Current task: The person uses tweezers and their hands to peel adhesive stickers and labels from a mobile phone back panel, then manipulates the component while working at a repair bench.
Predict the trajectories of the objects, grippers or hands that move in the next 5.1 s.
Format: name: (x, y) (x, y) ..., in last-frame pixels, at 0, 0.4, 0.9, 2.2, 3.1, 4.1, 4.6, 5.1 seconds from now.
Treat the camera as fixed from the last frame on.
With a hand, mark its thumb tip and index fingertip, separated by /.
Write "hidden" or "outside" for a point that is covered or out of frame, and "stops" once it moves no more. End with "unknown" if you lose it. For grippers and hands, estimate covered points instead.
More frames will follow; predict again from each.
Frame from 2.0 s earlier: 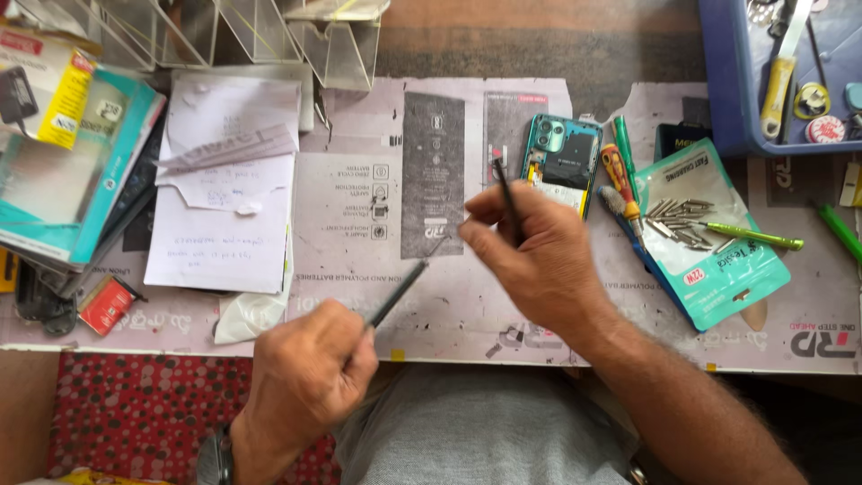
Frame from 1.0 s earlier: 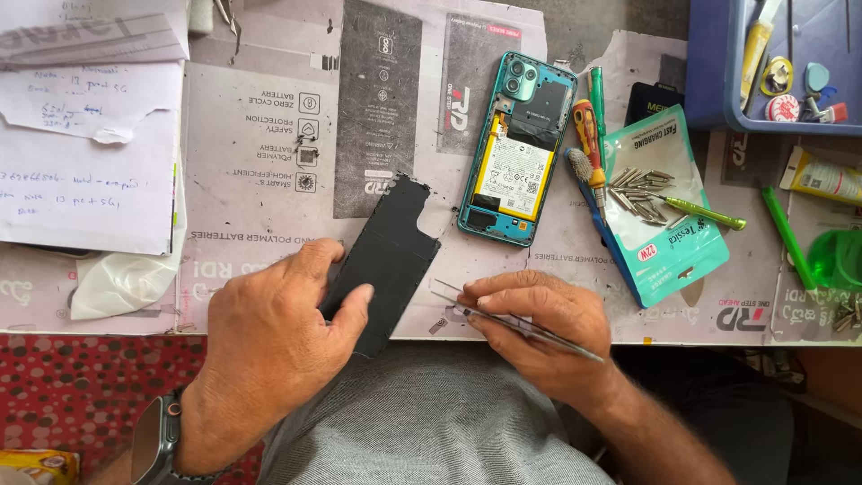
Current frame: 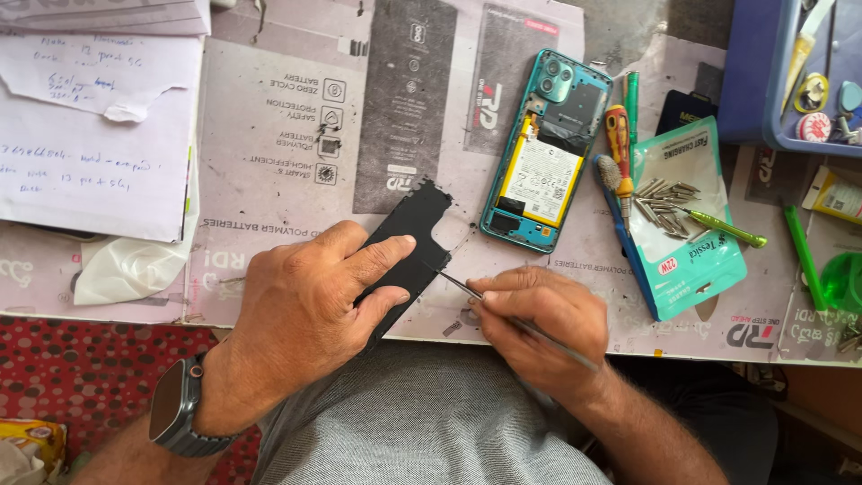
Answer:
black phone back panel: (400, 259) (403, 259) (407, 253) (425, 229) (424, 228) (422, 225) (350, 185) (342, 182)
metal tweezers: (516, 321) (500, 343) (529, 330) (581, 292) (581, 204) (761, 352) (837, 414) (807, 384)
teal smartphone with open back: (545, 151) (545, 151) (545, 151) (545, 151) (601, 116) (806, 204) (825, 341) (772, 317)
left hand: (405, 300)/(407, 243) (404, 298)/(407, 240) (408, 289)/(411, 232) (417, 268)/(432, 199) (421, 264)/(431, 197) (418, 254)/(431, 192) (346, 211)/(344, 156) (339, 210)/(342, 163)
right hand: (477, 303)/(493, 296) (460, 329)/(478, 324) (476, 310)/(499, 305) (545, 281)/(560, 270) (528, 205)/(597, 178) (754, 277)/(759, 260) (798, 369)/(774, 364) (770, 337)/(768, 354)

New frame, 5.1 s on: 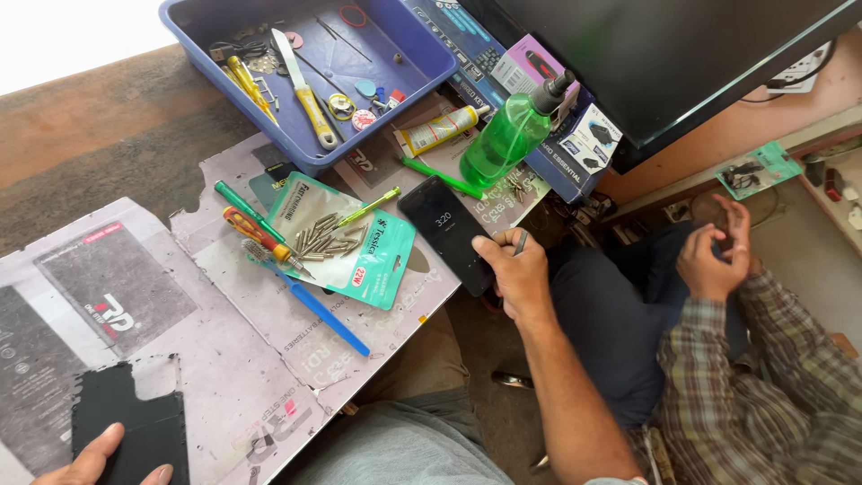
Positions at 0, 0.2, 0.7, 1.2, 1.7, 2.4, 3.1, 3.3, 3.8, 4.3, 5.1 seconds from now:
black phone back panel: (131, 435) (131, 439) (116, 463) (112, 457) (122, 441) stops
metal tweezers: (521, 244) (517, 242) (414, 341) (241, 436) (235, 434) (240, 415) (241, 405) (240, 405) (248, 388) (247, 394) (241, 404)
left hand: (152, 459)/(116, 422) (152, 461)/(108, 422) (138, 483)/(92, 439) (139, 483)/(92, 437) (152, 465)/(106, 427) (159, 460)/(112, 422) stops
right hand: (479, 239)/(491, 247) (476, 238)/(493, 242) (433, 329)/(378, 331) (229, 441)/(198, 438) (205, 451)/(192, 433) (208, 431)/(209, 414) (209, 422)/(211, 407) (210, 423)/(210, 409) (216, 402)/(219, 389) (215, 409)/(218, 396) (209, 421)/(210, 409)

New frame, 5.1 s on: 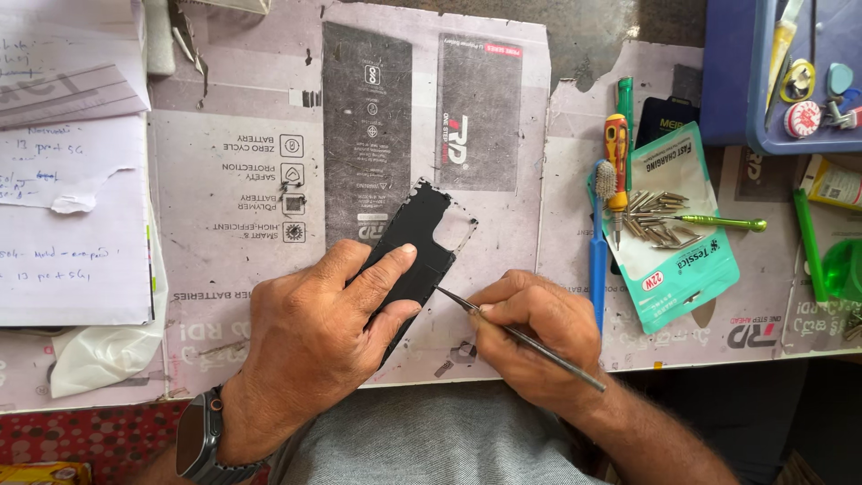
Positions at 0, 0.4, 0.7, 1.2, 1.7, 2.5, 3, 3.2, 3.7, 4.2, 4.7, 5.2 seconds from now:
metal tweezers: (521, 338) (515, 347) (588, 375) (415, 334) (534, 368) (513, 337) (522, 331) (524, 321) (522, 333) (528, 324) (531, 319) (521, 332)
left hand: (415, 313)/(410, 247) (412, 312)/(410, 247) (398, 305)/(406, 251) (398, 308)/(408, 258) (395, 307)/(405, 257) (398, 299)/(406, 243) (416, 307)/(408, 240) stops
right hand: (471, 316)/(494, 318) (471, 321)/(494, 320) (496, 327)/(488, 318) (438, 320)/(434, 308) (498, 340)/(516, 347) (470, 330)/(471, 309) (481, 309)/(494, 304) (484, 302)/(499, 303) (482, 314)/(499, 309) (488, 295)/(503, 295) (488, 295)/(508, 297) (481, 303)/(499, 303)

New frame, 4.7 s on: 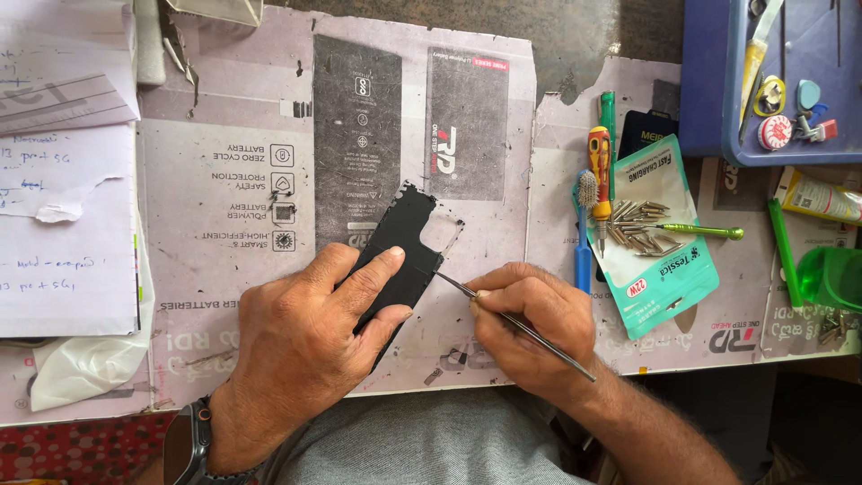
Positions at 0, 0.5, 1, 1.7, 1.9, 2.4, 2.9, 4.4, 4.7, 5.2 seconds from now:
metal tweezers: (515, 325) (505, 337) (504, 337) (585, 327) (460, 333) (407, 314) (503, 342) (560, 306) (539, 305) (585, 308)
right hand: (473, 304)/(492, 304) (467, 312)/(483, 310) (466, 313)/(481, 309) (526, 310)/(525, 299) (450, 305)/(441, 288) (431, 301)/(436, 280) (481, 338)/(481, 320) (519, 296)/(502, 281) (491, 289)/(491, 269) (541, 284)/(521, 270)

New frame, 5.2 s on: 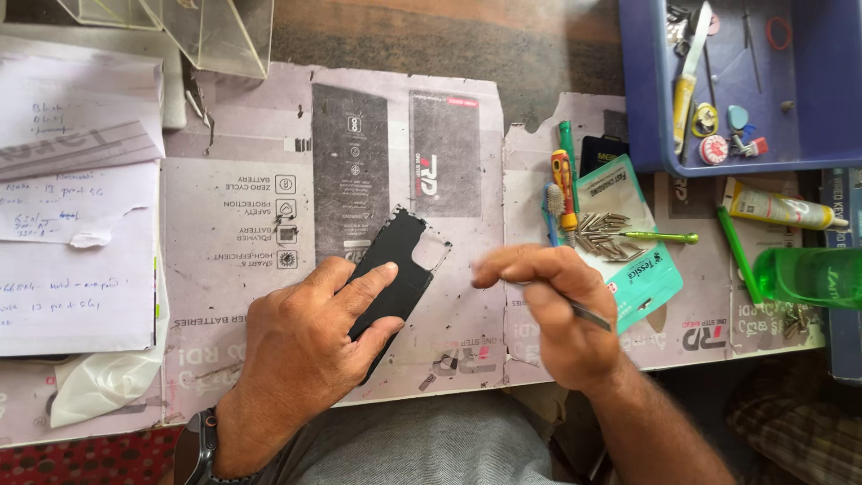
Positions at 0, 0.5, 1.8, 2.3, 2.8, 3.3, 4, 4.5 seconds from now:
black phone back panel: (388, 287) (387, 291) (389, 294) (393, 300) (397, 303) (393, 300) (390, 296) (389, 294)
metal tweezers: (559, 300) (418, 282) (433, 299) (528, 286) (439, 310) (516, 292) (428, 306) (581, 293)
blue toothbrush: (552, 222) (552, 222) (552, 222) (552, 222) (552, 222) (552, 222) (552, 222) (536, 210)
left hand: (396, 330)/(388, 270) (398, 331)/(394, 271) (398, 335)/(404, 274) (397, 342)/(398, 279) (399, 351)/(406, 286) (398, 347)/(400, 281) (398, 344)/(406, 281) (393, 329)/(391, 273)
right hand: (520, 284)/(502, 273) (423, 287)/(431, 263) (424, 271)/(439, 265) (501, 254)/(512, 267) (429, 285)/(439, 273) (492, 262)/(505, 271) (430, 302)/(440, 270) (540, 270)/(516, 262)

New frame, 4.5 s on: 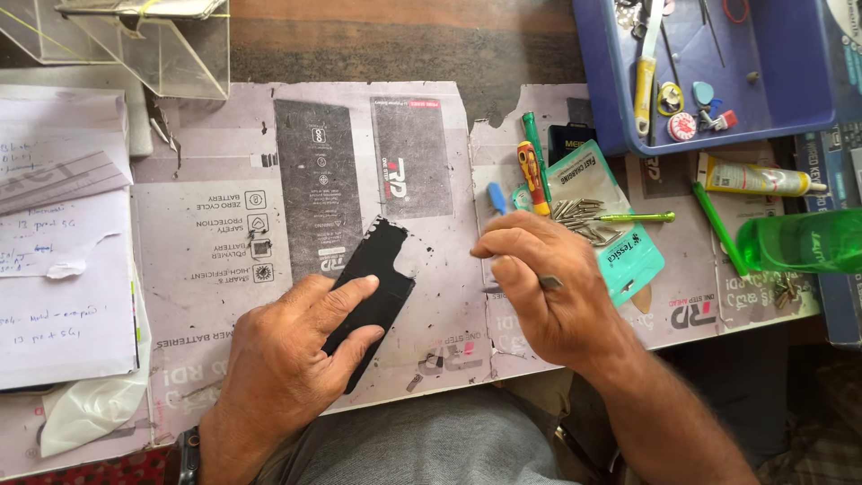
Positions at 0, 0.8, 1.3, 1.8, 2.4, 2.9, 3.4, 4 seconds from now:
black phone back panel: (368, 300) (353, 298) (359, 293) (364, 295) (383, 296) (347, 304) (144, 336) (132, 394)
metal tweezers: (547, 282) (497, 293) (496, 296) (515, 265) (492, 280) (594, 301) (509, 382) outside
blue toothbrush: (500, 205) (500, 227) (501, 221) (513, 201) (518, 205) (512, 250) stops
left hand: (375, 335)/(368, 280) (378, 341)/(353, 279) (380, 345)/(364, 273) (379, 346)/(378, 272) (388, 366)/(363, 287) (333, 359)/(305, 268) (161, 399)/(33, 350) (147, 439)/outside
right hand: (501, 262)/(485, 257) (452, 291)/(460, 281) (448, 292)/(460, 287) (464, 275)/(475, 256) (444, 290)/(460, 267) (545, 303)/(527, 292) (485, 370)/(503, 372) outside

